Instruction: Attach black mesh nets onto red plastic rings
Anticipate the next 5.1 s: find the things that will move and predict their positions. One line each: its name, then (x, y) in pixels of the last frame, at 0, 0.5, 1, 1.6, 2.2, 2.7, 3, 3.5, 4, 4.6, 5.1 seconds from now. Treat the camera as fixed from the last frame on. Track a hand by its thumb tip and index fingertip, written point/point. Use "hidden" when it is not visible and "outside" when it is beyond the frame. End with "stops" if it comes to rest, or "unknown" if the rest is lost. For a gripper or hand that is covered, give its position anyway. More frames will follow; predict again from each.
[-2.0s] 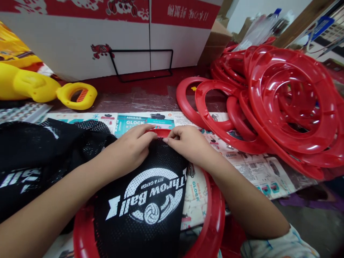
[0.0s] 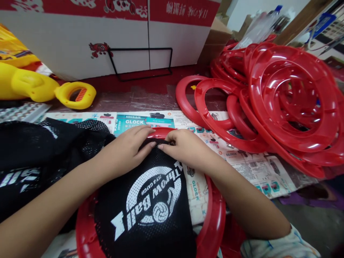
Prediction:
red plastic ring with pegs: (150, 207) (155, 205) (153, 205) (149, 206) (150, 203) (148, 202) (145, 206) stops
left hand: (153, 142)/(154, 132) (152, 141)/(157, 135) (151, 143)/(154, 138) (147, 144)/(152, 132) (148, 145)/(157, 133) (146, 145)/(161, 134) (142, 144)/(152, 132) (154, 147)/(161, 133) (153, 146)/(162, 134) (154, 146)/(161, 133) (154, 149)/(159, 132)
right hand: (162, 144)/(166, 150) (166, 131)/(166, 136) (165, 131)/(166, 136) (167, 142)/(172, 148) (173, 134)/(172, 141) (171, 132)/(172, 138) (166, 147)/(170, 150) (170, 135)/(172, 143) (170, 133)/(173, 139) (171, 132)/(172, 139) (168, 141)/(172, 147)

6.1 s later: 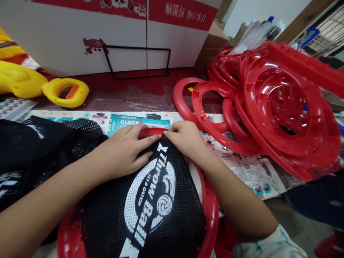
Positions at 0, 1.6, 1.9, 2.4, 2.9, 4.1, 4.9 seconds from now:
red plastic ring with pegs: (139, 207) (137, 208) (138, 209) (145, 197) (147, 195) (139, 207) (140, 209)
black Throw Ball mesh net: (141, 197) (142, 200) (142, 201) (144, 198) (144, 192) (147, 200) (148, 202)
right hand: (168, 132)/(168, 139) (171, 136)/(171, 142) (171, 136)/(173, 142) (168, 148)/(172, 151) (164, 157)/(166, 158) (167, 134)/(169, 139) (171, 137)/(170, 142)

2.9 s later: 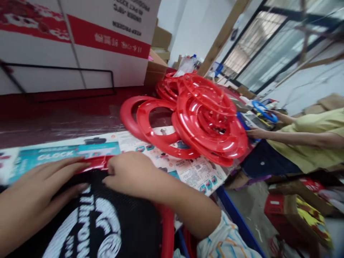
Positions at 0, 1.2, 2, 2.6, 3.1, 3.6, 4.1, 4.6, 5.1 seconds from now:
red plastic ring with pegs: (86, 233) (72, 255) (75, 256) outside outside outside (77, 257) outside outside
black Throw Ball mesh net: (81, 231) (86, 240) (89, 241) (77, 248) (78, 244) (80, 242) (84, 242) (81, 248) (78, 245)
left hand: (83, 179)/(93, 159) (83, 176)/(103, 160) (85, 176)/(104, 158) (78, 181)/(95, 156) (76, 184)/(100, 156) (73, 184)/(101, 160) (77, 182)/(102, 158) (91, 170)/(93, 151) (91, 176)/(106, 157)
right hand: (108, 177)/(113, 178) (112, 151)/(116, 156) (117, 153)/(117, 159) (115, 172)/(123, 173) (112, 162)/(117, 162) (112, 155)/(117, 157) (112, 160)/(115, 161) (118, 164)/(123, 168) (124, 157)/(123, 160)

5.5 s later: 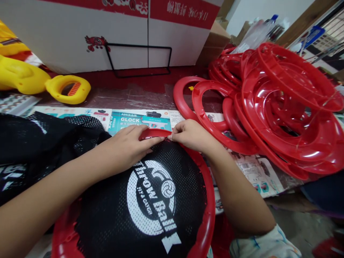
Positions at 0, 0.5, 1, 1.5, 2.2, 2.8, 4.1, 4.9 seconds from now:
red plastic ring with pegs: (135, 205) (135, 204) (135, 204) (134, 203) (132, 202) (131, 203) (128, 200) (127, 201)
black Throw Ball mesh net: (140, 196) (141, 196) (140, 197) (140, 196) (138, 195) (136, 197) (134, 195) (133, 195)
left hand: (149, 148)/(161, 137) (149, 146)/(161, 137) (147, 147)/(159, 137) (145, 147)/(158, 137) (145, 146)/(156, 134) (155, 154)/(154, 129) (153, 151)/(148, 126) (153, 151)/(149, 126)
right hand: (173, 138)/(174, 141) (170, 134)/(172, 138) (174, 142)/(182, 146) (182, 143)/(179, 147) (180, 138)/(179, 143) (177, 140)/(177, 146) (185, 143)/(183, 148) (184, 141)/(182, 146)

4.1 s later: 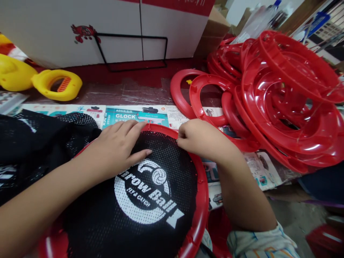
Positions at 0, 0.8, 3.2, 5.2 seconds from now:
red plastic ring with pegs: (126, 197) (126, 198) (140, 192) hidden
black Throw Ball mesh net: (132, 192) (132, 192) (142, 181) hidden
left hand: (151, 147)/(145, 122) (151, 147)/(146, 122) (54, 245)/(87, 198) unknown

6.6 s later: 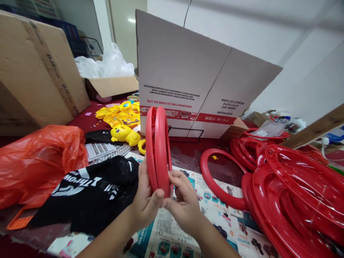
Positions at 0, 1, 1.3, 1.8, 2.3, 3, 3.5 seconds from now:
red plastic ring with pegs: (152, 151) (151, 153) (150, 156) (142, 169) (141, 174) (138, 173) (136, 173)
black Throw Ball mesh net: (167, 152) (153, 146) (164, 151) (152, 159) (153, 161) (150, 163) (150, 164)
red plastic ring: (162, 152) (161, 153) (161, 157) (150, 167) (150, 171) (147, 169) (146, 170)
left hand: (159, 187)/(147, 155) (159, 193)/(148, 156) (153, 176)/(150, 166) (139, 179)/(134, 174) (135, 185)/(130, 178) (135, 187)/(130, 179) (136, 189)/(129, 180)
right hand: (158, 204)/(165, 174) (160, 206)/(161, 180) (153, 213)/(159, 187) (148, 225)/(154, 196) (149, 224)/(154, 202) stops

